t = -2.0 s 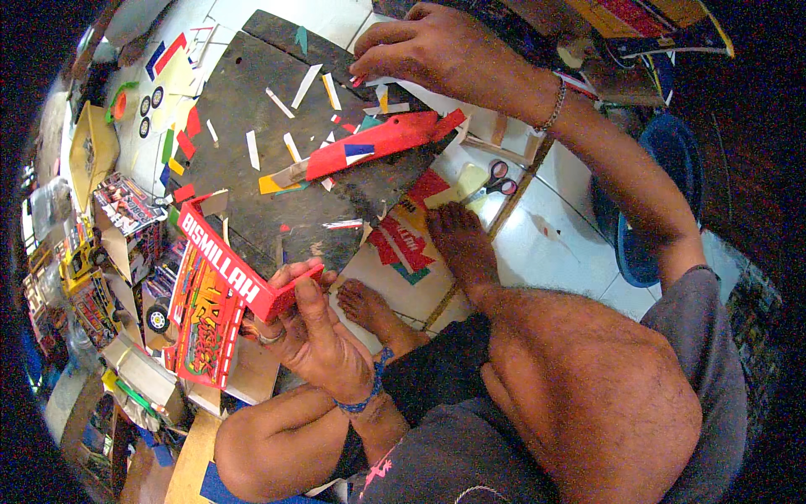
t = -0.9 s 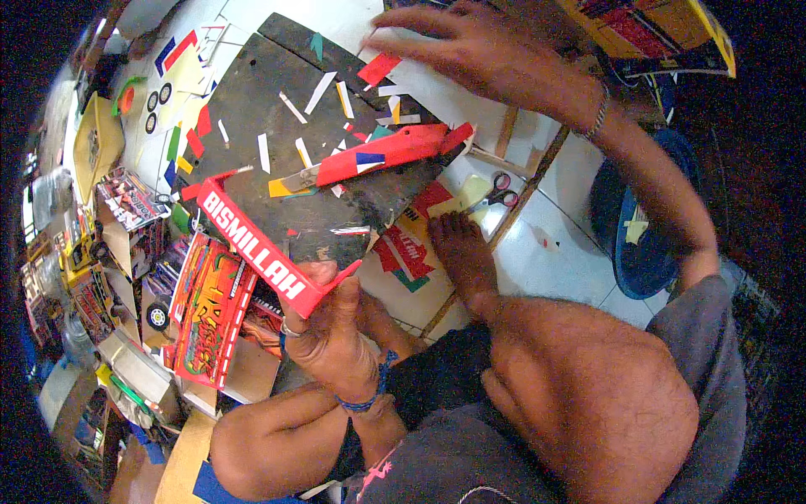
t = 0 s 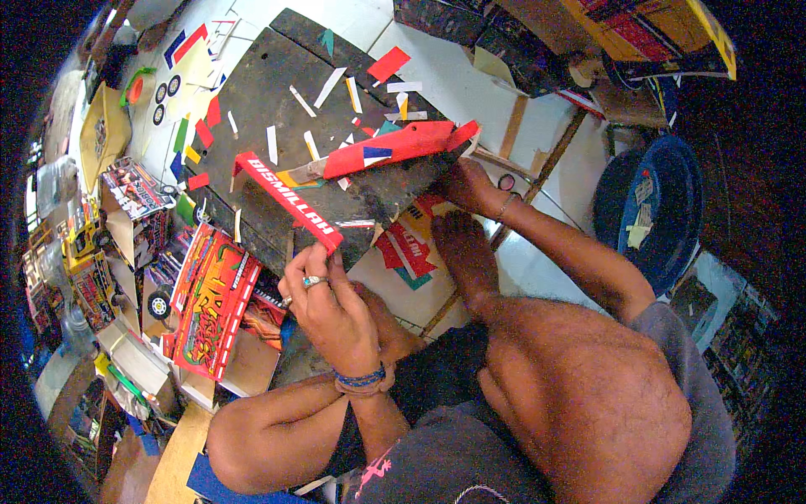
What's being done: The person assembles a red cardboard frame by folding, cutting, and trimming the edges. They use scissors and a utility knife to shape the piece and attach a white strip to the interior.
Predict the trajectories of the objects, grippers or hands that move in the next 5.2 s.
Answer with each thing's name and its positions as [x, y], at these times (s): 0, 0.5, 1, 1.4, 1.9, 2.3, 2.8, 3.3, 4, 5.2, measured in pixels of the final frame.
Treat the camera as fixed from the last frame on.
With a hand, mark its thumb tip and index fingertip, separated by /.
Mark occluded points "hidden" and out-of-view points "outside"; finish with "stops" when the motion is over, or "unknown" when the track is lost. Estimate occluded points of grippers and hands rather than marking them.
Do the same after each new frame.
red cardboard frame lettered BISMILLAH: [287, 202] [304, 189] stops
red sticker sheet with white underside: hidden [461, 224] [442, 253] [441, 258] [455, 273] [453, 270] [452, 272] [451, 274] [449, 280] [444, 278]
left hand: [334, 261]/[326, 240] [396, 278]/[374, 249] [460, 261]/[423, 232] [459, 261]/[438, 238] [451, 254]/[435, 242] [445, 255]/[442, 247] [451, 258]/[443, 251] [449, 258]/[443, 248] stops
right hand: [429, 191]/[431, 175] [478, 210]/[480, 200] [476, 228]/[457, 237] [466, 243]/[460, 236] [468, 248]/[467, 239] stops

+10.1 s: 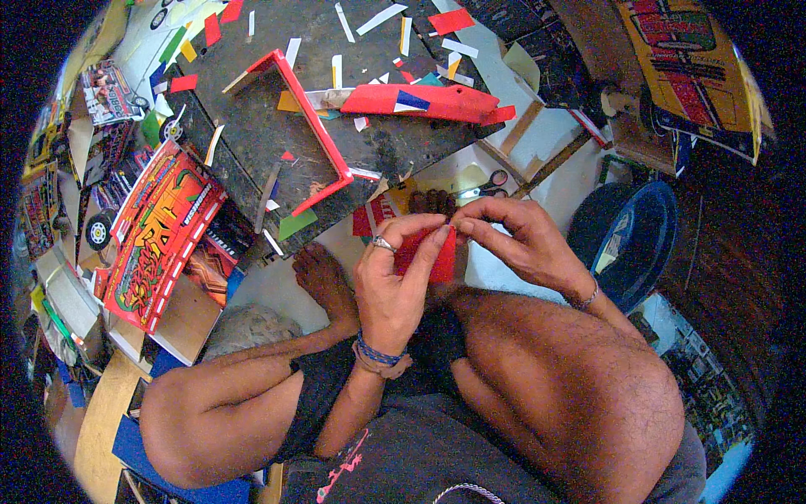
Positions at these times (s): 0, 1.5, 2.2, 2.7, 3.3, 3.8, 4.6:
red cardboard frame lettered BISMILLAH: [314, 117] [314, 117] [311, 120] [276, 189] [419, 259] [424, 262] [431, 259]
red sticker sheet with white underside: [427, 255] [477, 231] [464, 173] [512, 124] [440, 180] [444, 189] [520, 255]
pale sticker backing paper: hidden [442, 197] [476, 194] [501, 193] stops
left hand: [439, 234]/[432, 220] [416, 231]/[411, 219] [321, 81]/[273, 82] [286, 213]/[235, 148] [443, 279]/[419, 229] [449, 280]/[427, 234] [375, 270]/[430, 251]
right hand: [466, 227]/[457, 224] [470, 245]/[486, 213] [492, 196]/[502, 182] [544, 151]/[543, 135] [484, 186]/[478, 183] [483, 207]/[488, 196] [515, 206]/[509, 210]

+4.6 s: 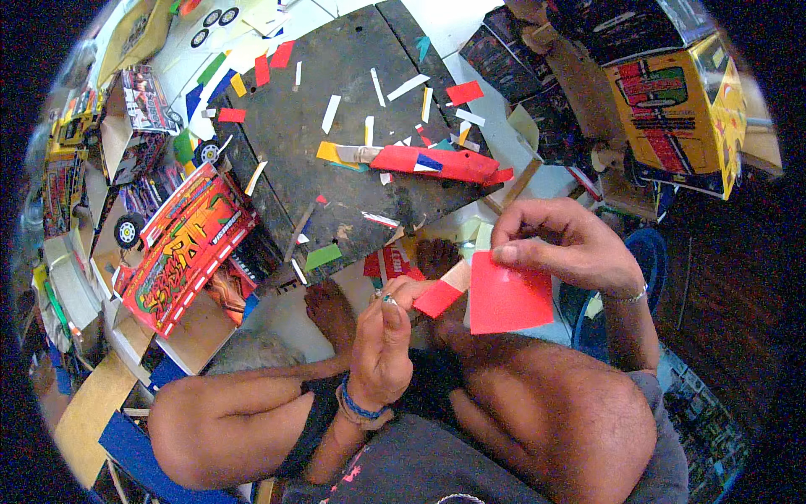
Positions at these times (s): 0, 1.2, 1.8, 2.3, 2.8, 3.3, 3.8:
red cardboard frame lettered BISMILLAH: [436, 297] [426, 301] [407, 268] [403, 265] [428, 174] [344, 331] [381, 289]
red sticker sheet with white underside: [510, 292] [484, 314] [456, 287] [451, 281] [556, 294] [424, 261] [339, 222]
red utility knife: [427, 161] [427, 161] [427, 161] [427, 161] [427, 161] [427, 161] [404, 158]
left hand: [391, 300]/[435, 290] [453, 317]/[439, 313] [434, 302]/[428, 301] [434, 302]/[423, 293] [375, 374]/[413, 308] [374, 267]/[371, 252] [329, 250]/[287, 232]
right hand: [506, 252]/[502, 255] [459, 286]/[460, 279] [465, 300]/[447, 237] [465, 287]/[454, 228] [530, 304]/[605, 193] [462, 291]/[436, 280] [416, 184]/[412, 146]

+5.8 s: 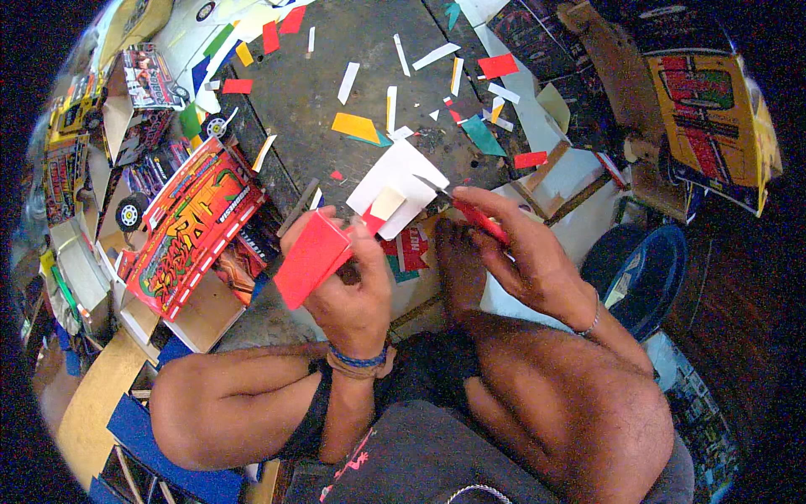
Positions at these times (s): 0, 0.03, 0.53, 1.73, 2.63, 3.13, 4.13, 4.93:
red cardboard frame lettered BISMILLAH: [330, 249] [332, 249] [399, 277] [364, 279] [362, 295] [360, 293] [356, 293] [349, 290]
red sticker sheet with white underside: [397, 188] [398, 186] [386, 169] [384, 190] [383, 201] stops
red utility knife: [476, 217] [474, 216] [476, 200] [456, 211] [447, 219] [449, 220] [476, 226] [486, 230]
left hand: [366, 226]/[343, 220] [372, 228]/[349, 221] [399, 240]/[388, 204] [392, 254]/[377, 217] [380, 260]/[381, 215] [378, 260]/[378, 216] [383, 245]/[377, 214] [382, 241]/[375, 214]
right hand: [481, 248]/[462, 192] [480, 248]/[460, 192] [498, 241]/[477, 192] [488, 257]/[453, 204] [484, 259]/[437, 211] [482, 265]/[437, 211] [483, 260]/[437, 209] [493, 267]/[452, 213]

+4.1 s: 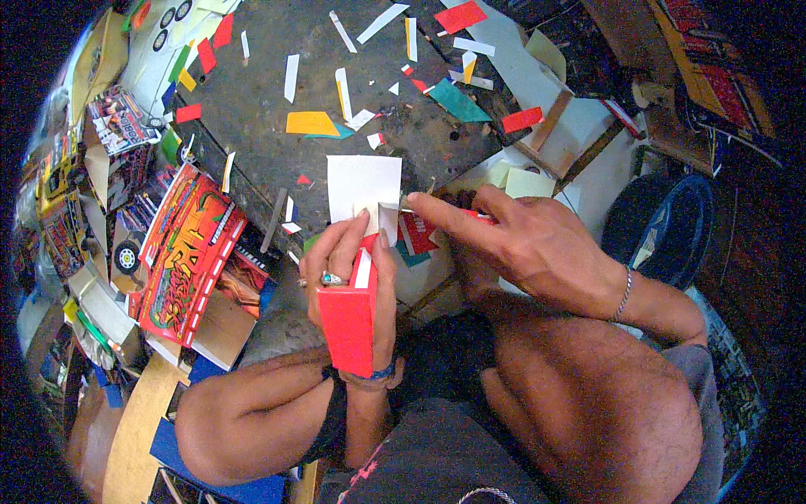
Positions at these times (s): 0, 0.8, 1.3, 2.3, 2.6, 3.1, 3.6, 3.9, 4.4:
red cardboard frame lettered BISMILLAH: [353, 300] [346, 298] [346, 288] [365, 218] [337, 171] [360, 172] [365, 174] stops
red sticker sheet with white underside: [364, 197] [363, 194] [364, 193] [400, 189] [403, 187] [418, 191] stops
red utility knife: [463, 215] [472, 217] [479, 215] [480, 195] [468, 175] [462, 161] stops
left hand: [375, 243]/[361, 213] [374, 240]/[359, 214] [375, 236]/[351, 212] [353, 177]/[359, 141] [366, 158]/[365, 123] [374, 157]/[365, 128] [380, 161]/[370, 129] [387, 166]/[375, 131] [387, 168]/[373, 134]
right hand: [487, 244]/[422, 198] [499, 252]/[441, 199] [504, 250]/[444, 198] [513, 212]/[469, 179] [503, 187]/[462, 162] [499, 165]/[465, 144] [501, 163]/[464, 144] stops

